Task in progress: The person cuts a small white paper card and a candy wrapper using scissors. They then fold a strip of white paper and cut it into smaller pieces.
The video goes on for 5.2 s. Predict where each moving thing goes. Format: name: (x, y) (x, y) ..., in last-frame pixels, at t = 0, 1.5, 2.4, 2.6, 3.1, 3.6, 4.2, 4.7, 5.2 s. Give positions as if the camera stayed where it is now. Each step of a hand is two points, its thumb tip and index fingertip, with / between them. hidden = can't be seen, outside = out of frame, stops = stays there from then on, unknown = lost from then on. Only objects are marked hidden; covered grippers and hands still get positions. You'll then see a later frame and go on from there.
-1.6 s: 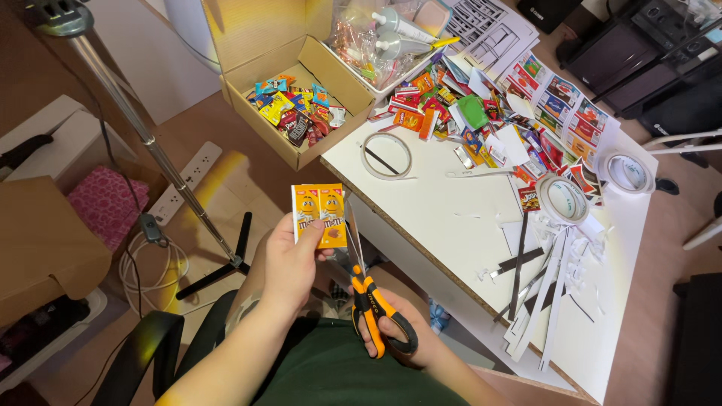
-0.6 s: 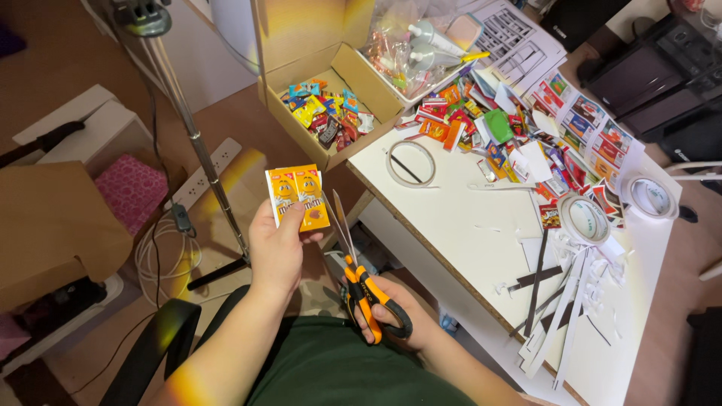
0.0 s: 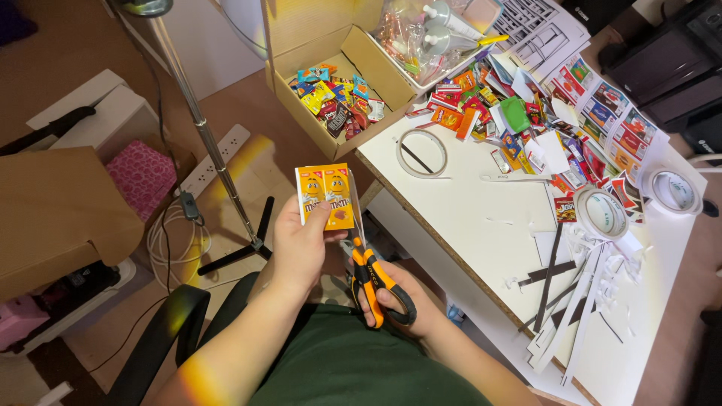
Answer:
orange and black scissors: (362, 255) (367, 274) (383, 274) (384, 274) (385, 280) (384, 280) (385, 272) (391, 278) (392, 278)
yellow M&M's paper wrapper with white back: (325, 197) (319, 192) (327, 206) (329, 208) (327, 209) (328, 212) (356, 230) (365, 237) (367, 236)
left hand: (325, 202)/(329, 194) (315, 198)/(315, 202) (331, 205)/(334, 195) (332, 207)/(336, 195) (328, 209)/(336, 197) (331, 214)/(338, 202) (360, 230)/(362, 217) (368, 237)/(371, 223) (371, 237)/(375, 223)
right hand: (378, 293)/(348, 267) (392, 322)/(353, 275) (394, 314)/(369, 279) (397, 312)/(370, 278) (404, 318)/(370, 288) (403, 316)/(368, 286) (382, 310)/(368, 282) (381, 306)/(376, 265) (381, 303)/(379, 264)

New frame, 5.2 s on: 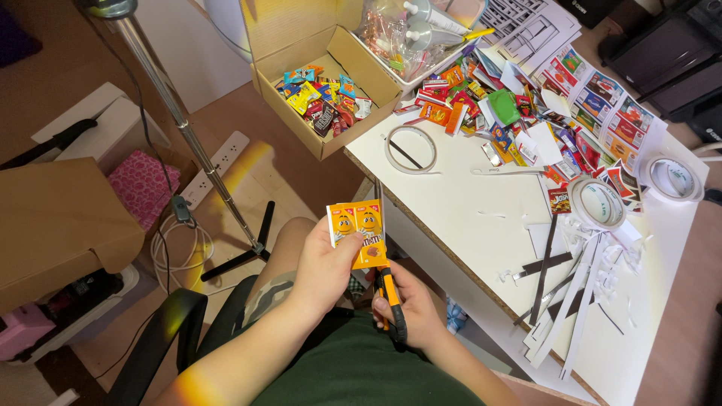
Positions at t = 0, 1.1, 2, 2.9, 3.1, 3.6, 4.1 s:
orange and black scissors: (385, 275) (393, 272) (473, 221) (479, 224) stops
yellow M&M's paper wrapper with white back: (358, 233) (369, 248) (347, 232) (366, 206) (366, 208) (358, 216) (341, 225)
thin white tape sliver: hidden (371, 229) (356, 216) (379, 190) (379, 191) (372, 193) (372, 195)
left hand: (360, 234)/(365, 220) (372, 243)/(375, 245) (354, 226)/(358, 227) (375, 196)/(375, 201) (375, 194)/(376, 199) (361, 200)/(363, 201) (337, 238)/(315, 185)
right hand: (375, 300)/(373, 262) (434, 305)/(374, 295) (464, 260)/(480, 222) (384, 236)/(387, 190) (385, 234)/(387, 187) (384, 229)/(390, 181) (371, 240)/(369, 222)

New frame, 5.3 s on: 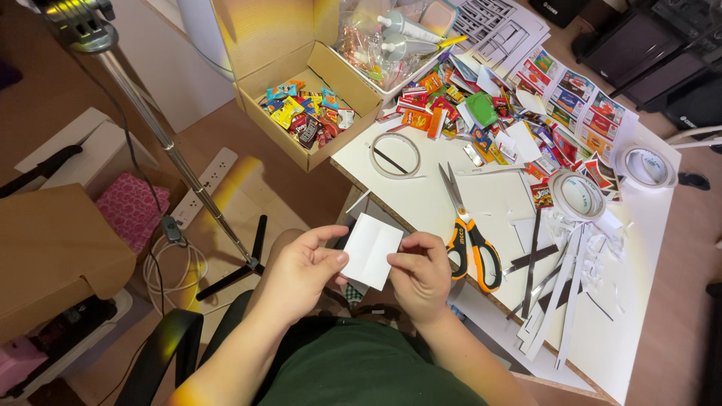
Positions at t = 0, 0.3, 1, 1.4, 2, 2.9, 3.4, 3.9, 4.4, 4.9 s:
yellow M&M's paper wrapper with white back: (371, 250) (372, 251) (369, 245) (370, 260) (404, 213) (419, 198) stops
black and white paper strip: (531, 263) (531, 263) (531, 263) (531, 263) (531, 263) (583, 225) (570, 233) (469, 262) (379, 248) (381, 234)
left hand: (346, 257)/(344, 231) (358, 275)/(357, 252) (349, 263)/(350, 254) (365, 286)/(363, 266) (383, 226)/(387, 220) (406, 225)/(391, 195) (430, 285)/(436, 259) (392, 269)/(394, 292) (350, 239)/(358, 252) (366, 248)/(373, 253)
right hand: (396, 250)/(391, 256) (402, 242)/(394, 246) (395, 252)/(393, 240) (396, 246)/(398, 230) (472, 250)/(473, 241) (540, 265)/(543, 245) (457, 256)/(455, 243) (410, 285)/(398, 270) (390, 307)/(391, 290) (394, 281)/(396, 290)

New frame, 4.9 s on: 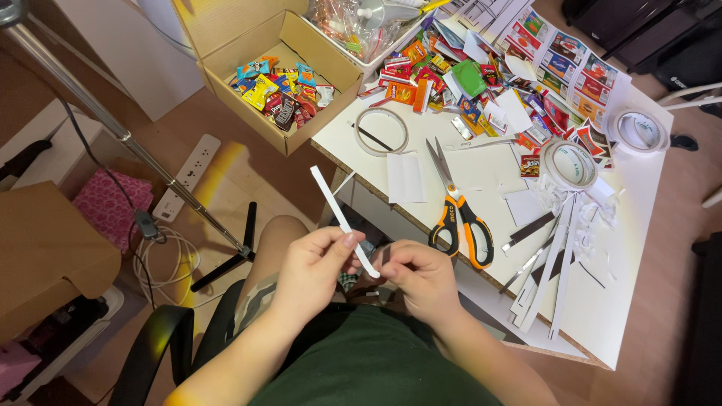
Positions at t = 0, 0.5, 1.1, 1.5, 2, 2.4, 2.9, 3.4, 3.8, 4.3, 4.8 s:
black and white paper strip: (346, 228) (361, 229) (352, 228) (357, 221) (384, 176) (385, 162) (386, 202) (371, 210) stops
left hand: (350, 233)/(358, 238) (367, 251)/(370, 241) (364, 242)/(359, 225) (366, 236)/(361, 218) (381, 191)/(377, 175) (382, 175)/(375, 161) (385, 221)/(378, 200) (367, 211)/(372, 213) (363, 209)/(368, 216) (376, 234)/(375, 225) (370, 228)/(368, 220)
right hand: (381, 266)/(384, 274) (366, 265)/(375, 264) (374, 261)/(381, 253) (385, 257)/(382, 249) (413, 236)/(418, 213) (410, 247)/(407, 237) (390, 234)/(379, 238) (385, 240)/(387, 238) (381, 246)/(385, 249) (387, 244)/(390, 244) (384, 242)/(374, 252)

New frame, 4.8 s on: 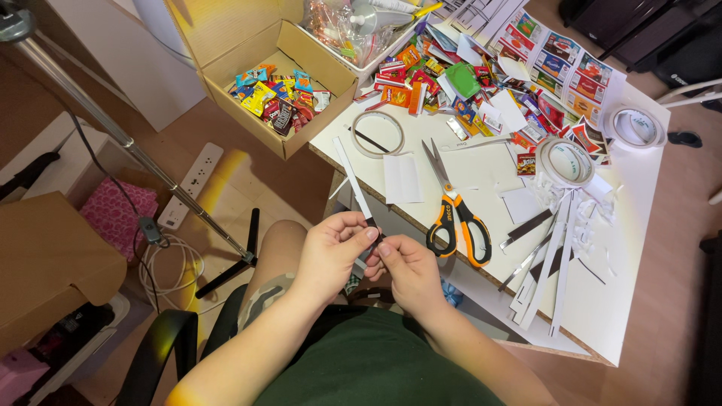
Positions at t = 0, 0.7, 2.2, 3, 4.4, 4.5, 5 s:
orange and black scissors: (451, 201) (451, 201) (372, 272) (381, 265) (390, 275) (381, 278) (362, 307)
black and white paper strip: (367, 212) (366, 206) (323, 190) (342, 196) (328, 203) (325, 217) (297, 249)
left hand: (370, 229)/(368, 221) (369, 220)/(370, 215) (315, 194)/(317, 190) (337, 202)/(338, 196) (339, 204)/(333, 189) (332, 212)/(327, 201) (304, 249)/(296, 209)
right hand: (385, 243)/(375, 252) (418, 231)/(422, 222) (375, 314)/(364, 255) (385, 306)/(376, 256) (394, 310)/(380, 253) (381, 315)/(371, 257) (387, 353)/(355, 296)

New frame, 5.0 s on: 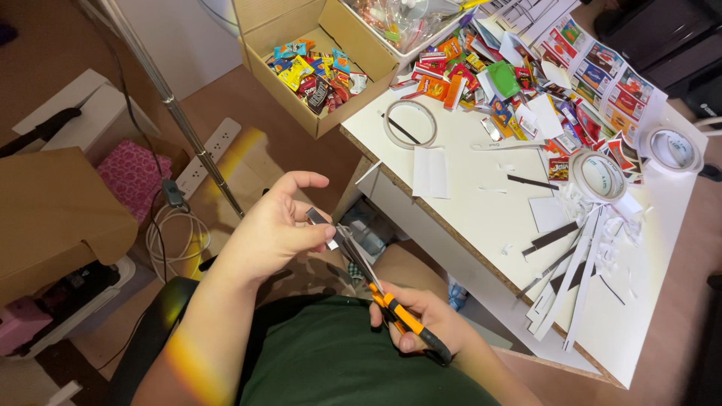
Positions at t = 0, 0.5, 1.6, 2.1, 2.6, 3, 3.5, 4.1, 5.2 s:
orange and black scissors: (380, 294) (385, 294) (395, 283) (391, 284) (392, 281) (391, 285) (391, 287) (400, 289) (503, 206)
black and white paper strip: (323, 228) (330, 223) (331, 205) (340, 209) (345, 209) (344, 213) (348, 215) (360, 216) (394, 230)
left hand: (331, 229)/(326, 188) (337, 227)/(328, 191) (328, 196)/(344, 188) (343, 211)/(350, 195) (341, 211)/(349, 201) (340, 217)/(347, 209) (347, 218)/(353, 211) (358, 218)/(366, 213) (399, 236)/(395, 224)
right hand: (401, 344)/(371, 283) (396, 341)/(374, 281) (427, 318)/(373, 274) (425, 318)/(369, 277) (426, 315)/(370, 275) (429, 317)/(371, 280) (423, 334)/(370, 277) (408, 341)/(379, 278) (445, 235)/(449, 214)

